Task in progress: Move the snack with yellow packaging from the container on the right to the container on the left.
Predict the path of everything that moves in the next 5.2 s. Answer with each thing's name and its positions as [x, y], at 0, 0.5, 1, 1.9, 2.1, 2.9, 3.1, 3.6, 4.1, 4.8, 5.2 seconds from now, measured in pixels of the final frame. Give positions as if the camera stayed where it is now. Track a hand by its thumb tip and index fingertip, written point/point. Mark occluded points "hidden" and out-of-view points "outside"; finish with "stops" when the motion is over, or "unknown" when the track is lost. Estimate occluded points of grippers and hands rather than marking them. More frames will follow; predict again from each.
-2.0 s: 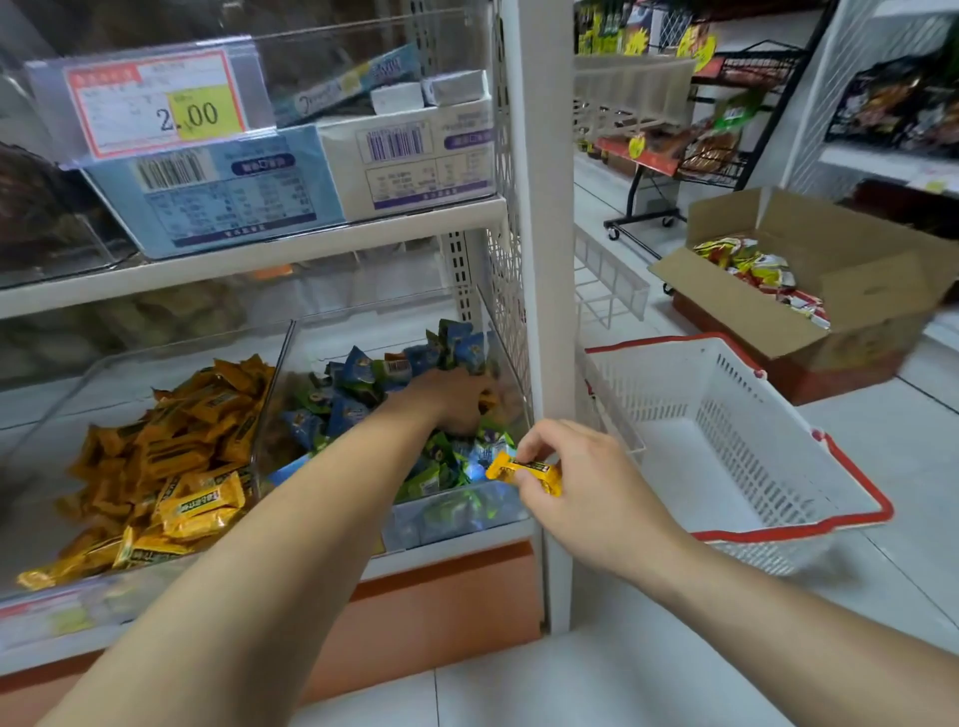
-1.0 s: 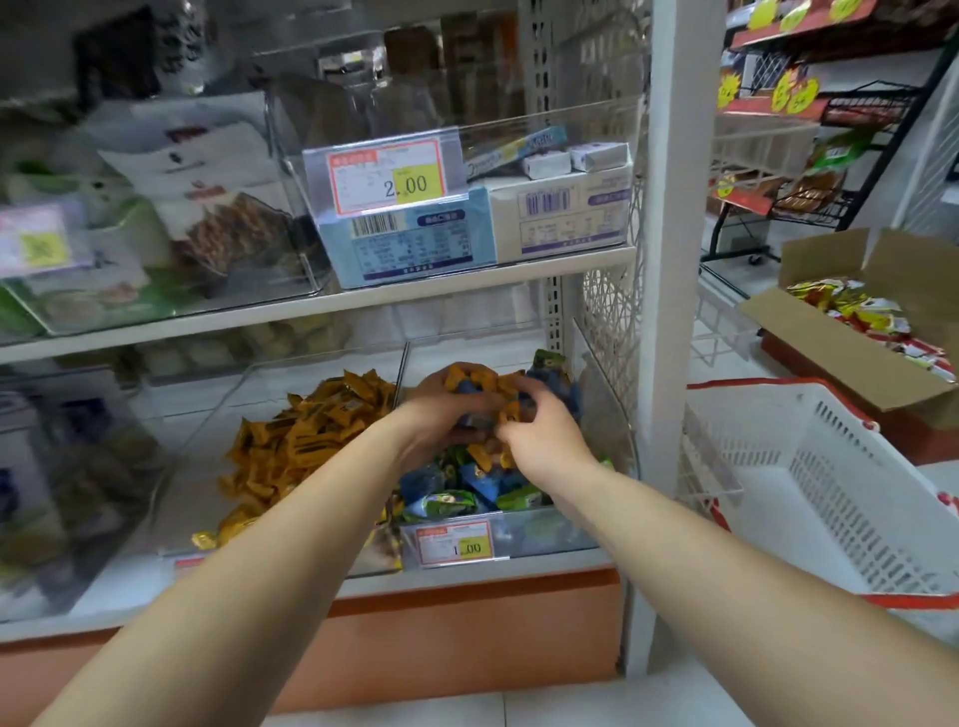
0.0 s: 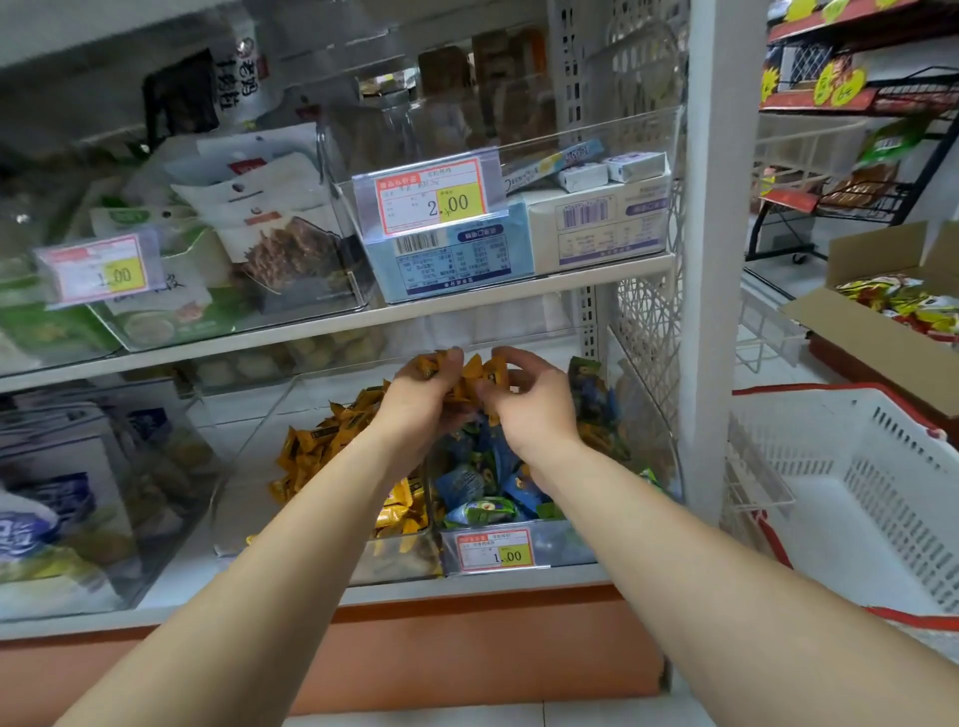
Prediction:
yellow snack packet: [493, 370] [402, 374] hidden hidden hidden hidden hidden hidden hidden hidden hidden
handful of yellow snack packets: [454, 376] [365, 385] hidden hidden hidden hidden hidden hidden hidden hidden hidden
bunch of yellow snack packets: hidden hidden hidden [628, 443] [683, 482] [660, 464] [614, 437] [588, 426] [584, 431] [593, 445] [594, 459]
left hand: [461, 348]/[471, 366] [392, 385]/[393, 398] [372, 418]/[359, 387] [526, 445]/[519, 430] [579, 407]/[578, 400] [579, 379]/[579, 384] [588, 429]/[587, 434] [536, 374]/[541, 376] [551, 388]/[542, 387] [574, 429]/[586, 430] [546, 379]/[533, 388]
right hand: [477, 375]/[492, 347] [394, 373]/[414, 370] [430, 394]/[425, 389] [610, 405]/[591, 404] [650, 473]/[654, 469] [636, 454]/[643, 461] [621, 415]/[614, 415] [566, 419]/[567, 403] [565, 432]/[578, 403] [580, 394]/[580, 401] [570, 426]/[572, 431]

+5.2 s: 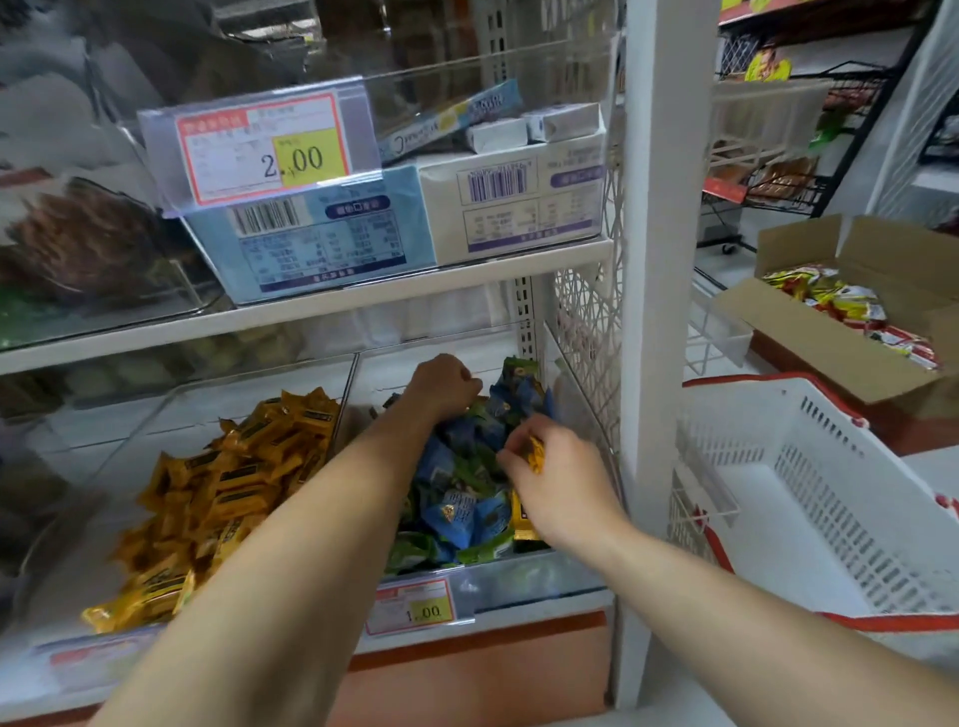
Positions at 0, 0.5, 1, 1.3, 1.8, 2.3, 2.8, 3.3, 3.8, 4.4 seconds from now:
bunch of yellow snack packets: [529, 483] [528, 480] [445, 442] [274, 433] hidden hidden hidden hidden hidden hidden
bunch of yellow snack packets: hidden hidden hidden hidden hidden hidden hidden hidden [515, 404] [542, 411]
left hand: [479, 384]/[465, 394] [487, 401]/[484, 390] [402, 389]/[410, 385] [274, 458]/[235, 400] [230, 491]/[212, 442] [199, 531]/[158, 483] [312, 495]/[306, 443] [519, 397]/[508, 382] [478, 415]/[475, 398] [530, 429]/[536, 420]
right hand: [501, 444]/[503, 450] [501, 447]/[503, 450] [450, 427]/[453, 376] [278, 431]/[279, 373] [228, 422]/[264, 386] [171, 478]/[196, 422] [423, 507]/[426, 467] [483, 499]/[499, 469] [484, 493]/[505, 472] [487, 494]/[508, 469]

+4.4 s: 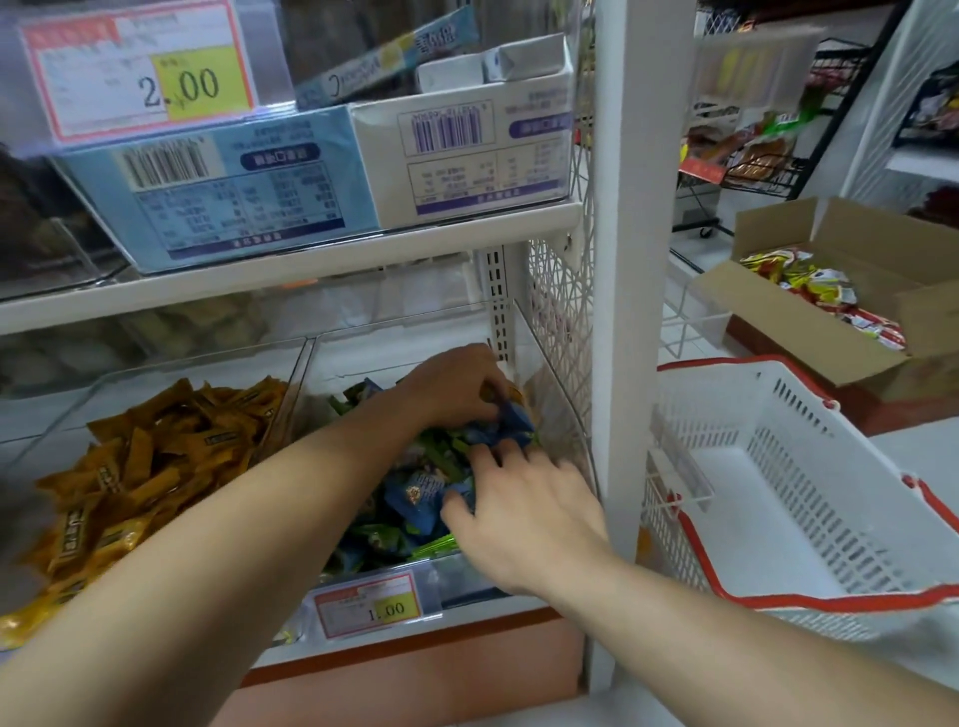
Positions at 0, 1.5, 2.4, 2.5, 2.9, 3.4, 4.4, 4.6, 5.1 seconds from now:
bunch of yellow snack packets: [512, 396] [477, 454] [494, 441] [498, 436] [481, 460] [478, 461] [478, 464] [482, 456] [370, 441]
yellow snack packet: hidden hidden hidden hidden hidden hidden hidden [510, 376] [235, 384]
left hand: [500, 415]/[506, 405] [505, 475]/[508, 437] [480, 376]/[483, 366] [468, 353]/[468, 348] [450, 433]/[442, 436] [521, 361]/[512, 361] [517, 424]/[511, 414] [521, 388]/[507, 384] [256, 384]/[260, 390]
right hand: [449, 486]/[474, 458] [487, 396]/[475, 388] [464, 434]/[467, 430] [461, 426]/[470, 413] [456, 387]/[451, 394] [459, 461]/[468, 467] [462, 460]/[468, 455] [462, 457]/[468, 438] [320, 400]/[328, 428]

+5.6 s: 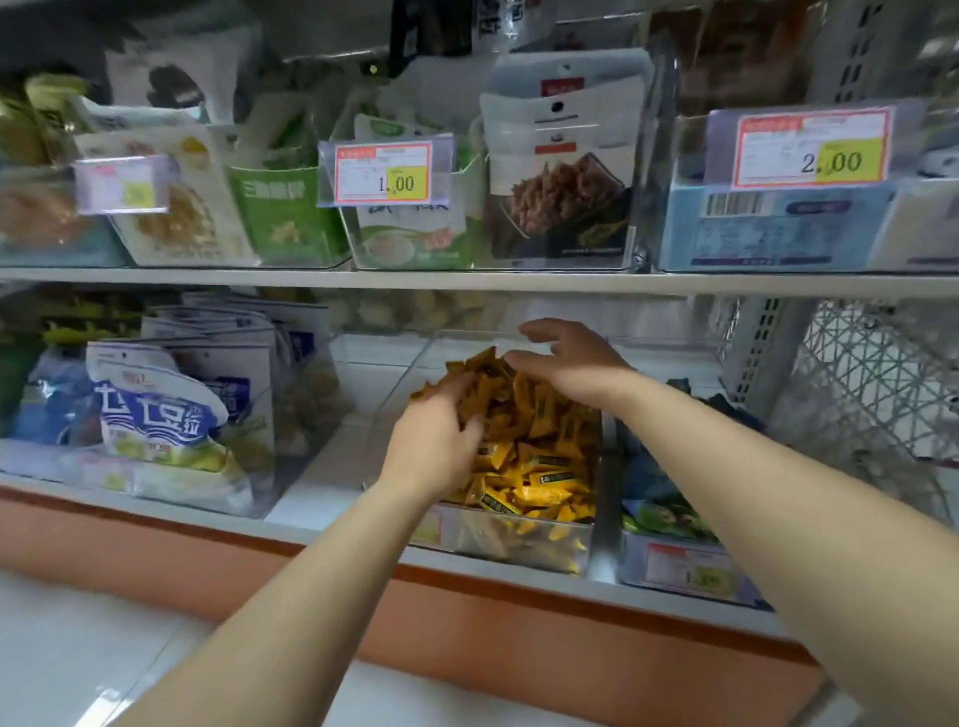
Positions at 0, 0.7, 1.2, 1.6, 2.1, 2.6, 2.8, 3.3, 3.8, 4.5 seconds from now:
small bunch of yellow snack packets: hidden hidden hidden hidden hidden hidden hidden hidden [750, 423] [715, 436]
left hand: [475, 414]/[474, 372] [747, 493]/[690, 464] [745, 503]/[708, 483] [742, 500]/[706, 485] [738, 499]/[713, 482] [741, 498]/[715, 459] [742, 469]/[715, 421] [743, 510]/[726, 495] [745, 494]/[727, 462] [740, 505]/[718, 475]
right hand: [504, 347]/[512, 329] [700, 473]/[684, 454] [718, 459]/[709, 450] [703, 433]/[679, 424] [697, 465]/[707, 458] [728, 405]/[727, 377] [743, 387]/[729, 355] [728, 483]/[705, 439] [736, 401]/[745, 401] [714, 448]/[701, 428]

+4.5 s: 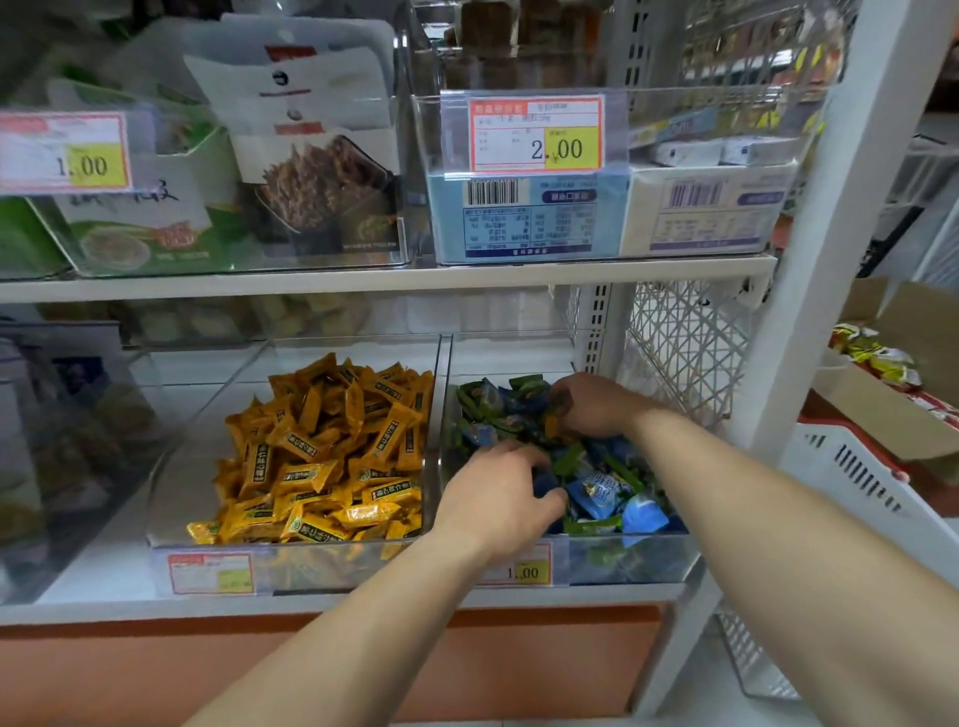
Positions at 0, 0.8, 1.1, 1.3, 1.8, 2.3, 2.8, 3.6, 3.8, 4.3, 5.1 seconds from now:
small bunch of yellow snack packets: [553, 420] [458, 367] hidden hidden hidden hidden hidden hidden hidden hidden hidden
yellow snack packet: hidden hidden hidden hidden hidden hidden hidden [551, 403] [505, 383] hidden hidden
left hand: [563, 488]/[548, 460] [478, 376]/[446, 328] [366, 395]/[332, 341] [468, 421]/[438, 363] [464, 460]/[446, 384] [456, 463]/[445, 398] [464, 460]/[451, 394] [463, 451]/[447, 395] [481, 402]/[458, 344] [445, 414]/[399, 386] [451, 469]/[445, 443]
right hand: [552, 432]/[542, 413] [478, 337]/[469, 340] [514, 362]/[513, 363] [505, 419]/[496, 406] [560, 394]/[575, 398] [556, 436]/[530, 430] [572, 435]/[554, 428] [555, 403]/[551, 393] [520, 393]/[510, 367] [485, 498]/[485, 445] [570, 386]/[572, 372]

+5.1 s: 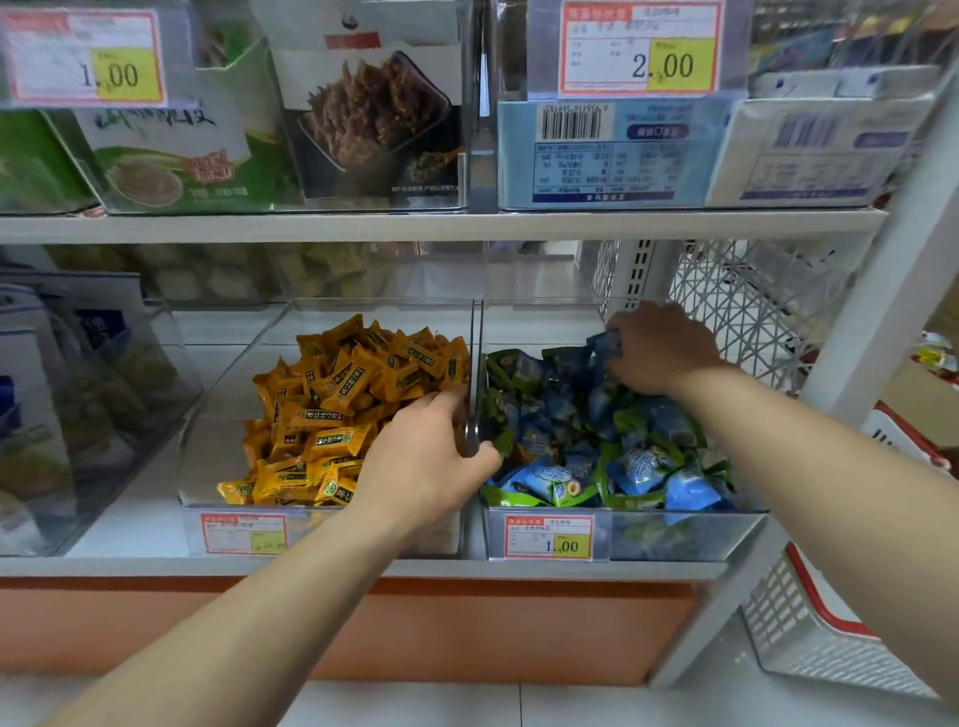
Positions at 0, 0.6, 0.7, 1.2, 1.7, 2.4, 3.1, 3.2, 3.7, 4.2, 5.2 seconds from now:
yellow snack packet: hidden [527, 435] [546, 397] hidden hidden hidden hidden hidden hidden hidden hidden
left hand: [492, 438]/[484, 410] [501, 438]/[482, 399] [496, 426]/[473, 381] [428, 362]/[394, 330] [496, 437]/[470, 366] [498, 439]/[469, 365] [525, 399]/[504, 352] [519, 386]/[504, 354] [502, 411]/[457, 372] [493, 435]/[467, 385] [494, 436]/[469, 386]
right hand: [611, 357]/[612, 342] [526, 443]/[526, 439] [539, 393]/[544, 386] [580, 379]/[577, 367] [499, 464]/[485, 400] [513, 434]/[499, 427] [533, 365]/[541, 356] [533, 361]/[534, 355] [568, 381]/[561, 363] [507, 427]/[528, 373] [574, 373]/[579, 341]

